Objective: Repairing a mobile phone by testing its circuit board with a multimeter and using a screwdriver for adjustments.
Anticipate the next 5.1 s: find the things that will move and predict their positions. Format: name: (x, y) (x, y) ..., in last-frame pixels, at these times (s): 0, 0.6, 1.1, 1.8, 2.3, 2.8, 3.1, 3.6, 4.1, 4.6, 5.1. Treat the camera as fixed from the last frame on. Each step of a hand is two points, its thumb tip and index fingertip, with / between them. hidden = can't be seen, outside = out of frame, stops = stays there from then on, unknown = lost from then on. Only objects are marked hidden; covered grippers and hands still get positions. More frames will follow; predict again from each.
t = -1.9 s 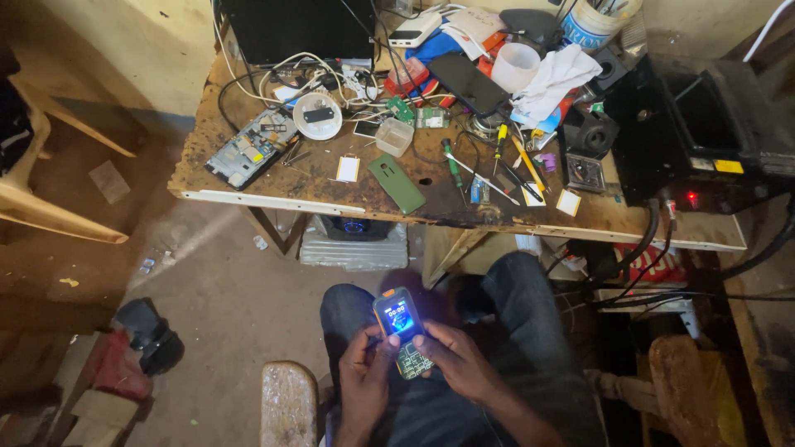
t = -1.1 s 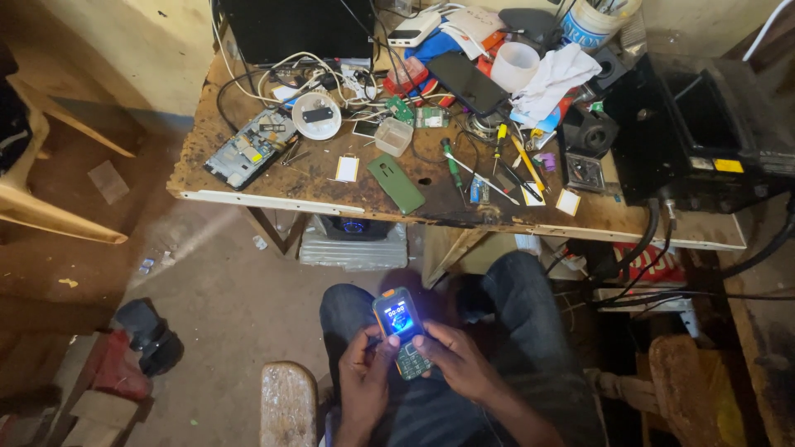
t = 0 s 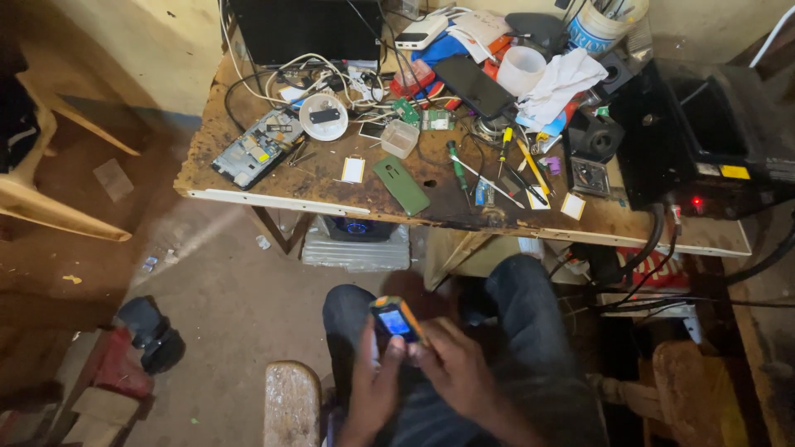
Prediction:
orange keypad phone: (399, 328) (390, 353) (384, 349) (376, 342) (368, 336) (369, 339) (366, 338) (378, 343) (367, 341) (384, 306) (363, 273)
black battery with green stripe: hidden (392, 369) (408, 314) hidden hidden (393, 176) (372, 180) (371, 189) (371, 189) (417, 178) (465, 168)
green phone back cover: (401, 185) (401, 185) (401, 185) (395, 180) (400, 169) (380, 189) (369, 181) (377, 188) stops
green-handled screwdriver: (458, 170) (458, 170) (458, 170) (458, 170) (458, 170) (458, 170) (458, 170) (455, 160) (476, 159) (391, 176) (479, 175)
left hand: (395, 339)/(386, 306) (371, 328)/(411, 314) (355, 328)/(399, 313) (348, 321)/(392, 305) (339, 315)/(383, 302) (337, 319)/(384, 302) (334, 317)/(382, 300) (347, 323)/(400, 304) (335, 322)/(387, 301) (351, 287)/(400, 274) (332, 253)/(376, 243)
right hand: (414, 345)/(412, 339) (389, 354)/(407, 360) (409, 319)/(408, 299) (398, 205)/(406, 187) (416, 174)/(422, 160) (388, 182)/(393, 159) (367, 186)/(371, 153) (461, 174)/(468, 146) (493, 157)/(494, 171) (398, 193)/(390, 173) (477, 184)/(475, 168)

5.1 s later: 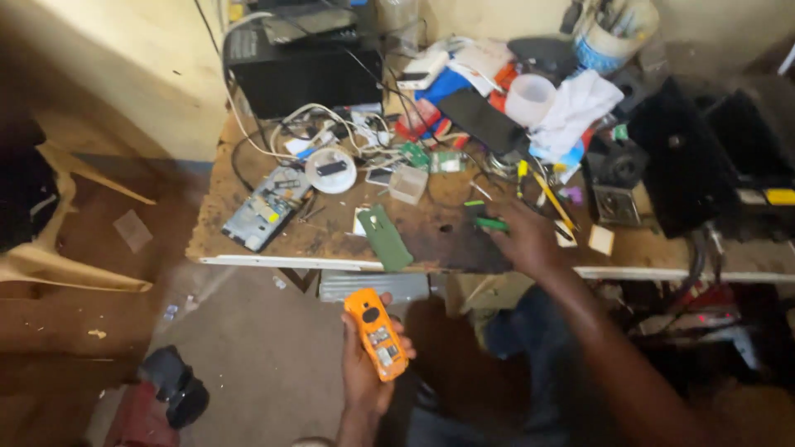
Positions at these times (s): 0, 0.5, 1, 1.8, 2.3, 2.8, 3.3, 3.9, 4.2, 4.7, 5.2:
orange keypad phone: (376, 334) (381, 329) (376, 329) (416, 374) (417, 376) (414, 375) (422, 377) (418, 369) (417, 367) (408, 355) (414, 350)
green-handled screwdriver: (492, 225) (491, 241) (364, 234) (456, 353) (439, 350) (433, 348) (435, 344) (406, 326) (400, 324) (389, 327) (401, 322)
left hand: (343, 316)/(387, 298) (350, 312)/(394, 293) (344, 308)/(391, 292) (385, 336)/(432, 327) (381, 335)/(431, 324) (378, 334)/(428, 322) (395, 335)/(435, 330) (386, 326)/(432, 327) (388, 323)/(438, 356) (377, 317)/(418, 306) (383, 313)/(417, 307)
right hand: (490, 228)/(486, 212) (507, 250)/(502, 232) (390, 243)/(370, 222) (444, 363)/(469, 338) (437, 363)/(453, 335) (436, 357)/(459, 346) (453, 343)/(450, 338) (418, 320)/(427, 310) (410, 315)/(428, 305) (421, 325)/(412, 313) (429, 320)/(427, 304)

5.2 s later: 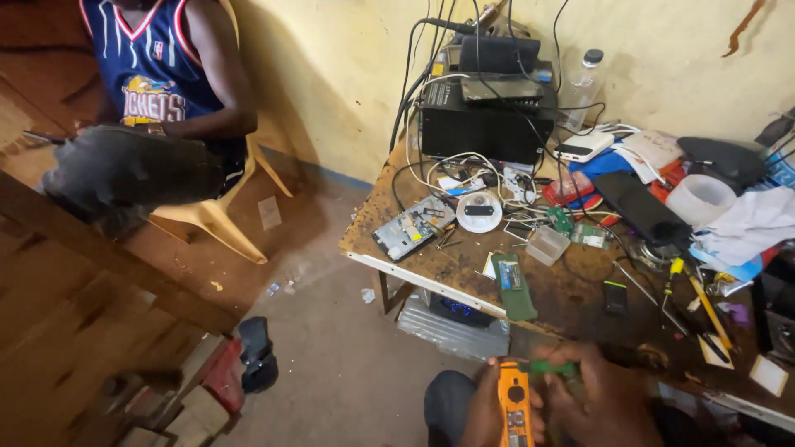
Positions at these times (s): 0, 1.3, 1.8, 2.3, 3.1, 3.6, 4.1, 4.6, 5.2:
orange keypad phone: (515, 407) (509, 352) (517, 352) (514, 355) (528, 374) stops
green-handled screwdriver: (548, 368) (560, 313) (557, 321) (583, 339) (592, 338) (586, 338) (582, 331) (588, 333) (591, 335)
left hand: (492, 358)/(527, 365) (483, 305)/(513, 299) (489, 304)/(529, 297) (487, 306)/(538, 306) (505, 323)/(553, 331) stops
right hand: (553, 380)/(554, 363) (562, 324)/(568, 319) (563, 337)/(565, 334) (581, 348)/(597, 341) (590, 334)/(600, 335) (584, 331)/(594, 332) (574, 339)/(582, 328) (583, 330)/(593, 329) (589, 333)/(602, 333)

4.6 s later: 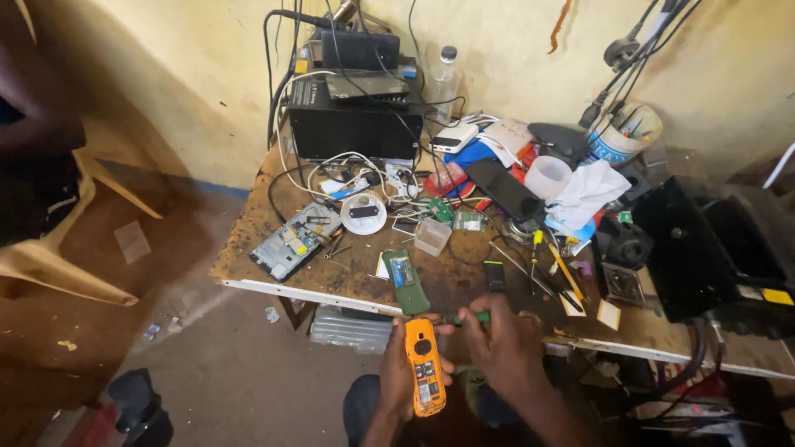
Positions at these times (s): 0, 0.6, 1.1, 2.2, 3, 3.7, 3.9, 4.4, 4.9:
orange keypad phone: (425, 366) (425, 367) (422, 366) (416, 359) (414, 351) (417, 355) (418, 356) (425, 362) (426, 365)
green-handled screwdriver: (473, 318) (476, 319) (472, 313) (467, 315) (455, 310) (457, 369) stops
left hand: (396, 320)/(439, 318) (400, 320)/(443, 320) (395, 319)/(439, 317) (384, 316)/(429, 309) (384, 308)/(420, 292) (381, 313)/(434, 308) (382, 313)/(435, 311) (393, 319)/(443, 321) (397, 322)/(444, 322)
right hand: (468, 316)/(476, 312) (473, 318)/(484, 315) (458, 324)/(471, 303) (467, 324)/(475, 313) (461, 321)/(460, 311) (452, 377)/(461, 354) (453, 376)/(464, 354) (449, 377)/(450, 366) (464, 386)/(456, 368)

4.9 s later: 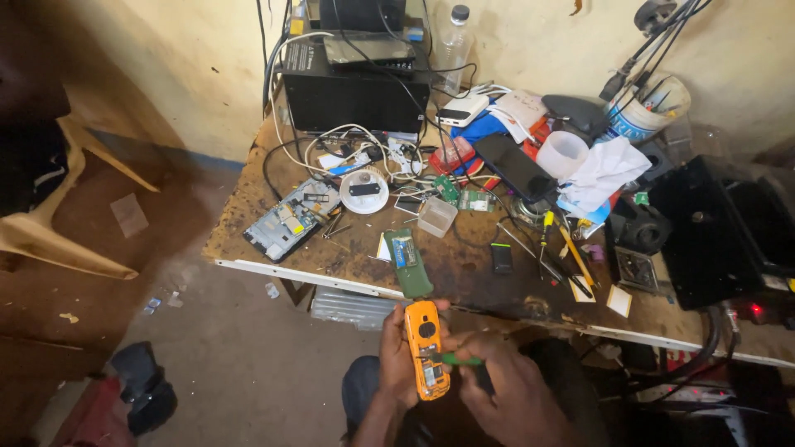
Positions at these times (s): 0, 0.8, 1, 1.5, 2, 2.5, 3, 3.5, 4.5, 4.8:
orange keypad phone: (427, 350) (431, 343) (430, 342) (423, 338) (412, 329) (410, 327) (419, 335) stops
green-handled screwdriver: (460, 360) (463, 353) (467, 349) (460, 350) (447, 292) (477, 311) hidden hidden hidden hidden
left hand: (398, 305)/(447, 306) (407, 307)/(447, 294) (407, 307)/(447, 294) (397, 303)/(438, 288) (384, 301)/(423, 283) (383, 297)/(424, 284) (397, 299)/(440, 298) stops
right hand: (467, 374)/(459, 356) (462, 361)/(464, 357) (456, 360)/(467, 341) (463, 360)/(469, 353) (453, 307)/(453, 300) (480, 323)/(484, 313) (422, 368)/(414, 342) (430, 373)/(416, 343) (431, 362)/(419, 347) (428, 373)/(414, 355)

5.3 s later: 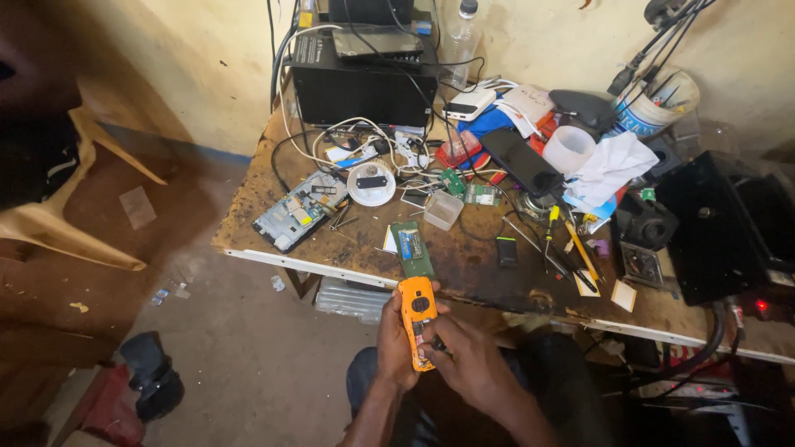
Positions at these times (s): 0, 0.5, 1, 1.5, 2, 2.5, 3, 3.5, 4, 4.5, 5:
green-handled screwdriver: hidden hidden (453, 282) hidden hidden hidden hidden hidden (477, 288) (462, 358) (488, 340)
left hand: (395, 291)/(438, 287) (395, 293)/(437, 290) (386, 293)/(429, 287) (395, 294)/(434, 292) (393, 293)/(437, 292) (393, 295)/(437, 295) (393, 294)/(435, 293) (385, 294)/(423, 294) (386, 289)/(430, 280) (388, 290)/(439, 280) (390, 292)/(443, 284)
right hand: (424, 349)/(430, 344) (440, 294)/(433, 291) (440, 278)/(433, 286) (434, 344)/(425, 322) (441, 353)/(429, 334) (438, 350)/(429, 337) (434, 354)/(427, 341) (431, 274)/(424, 274) (494, 281)/(490, 277) (469, 369)/(464, 353) (501, 345)/(493, 334)

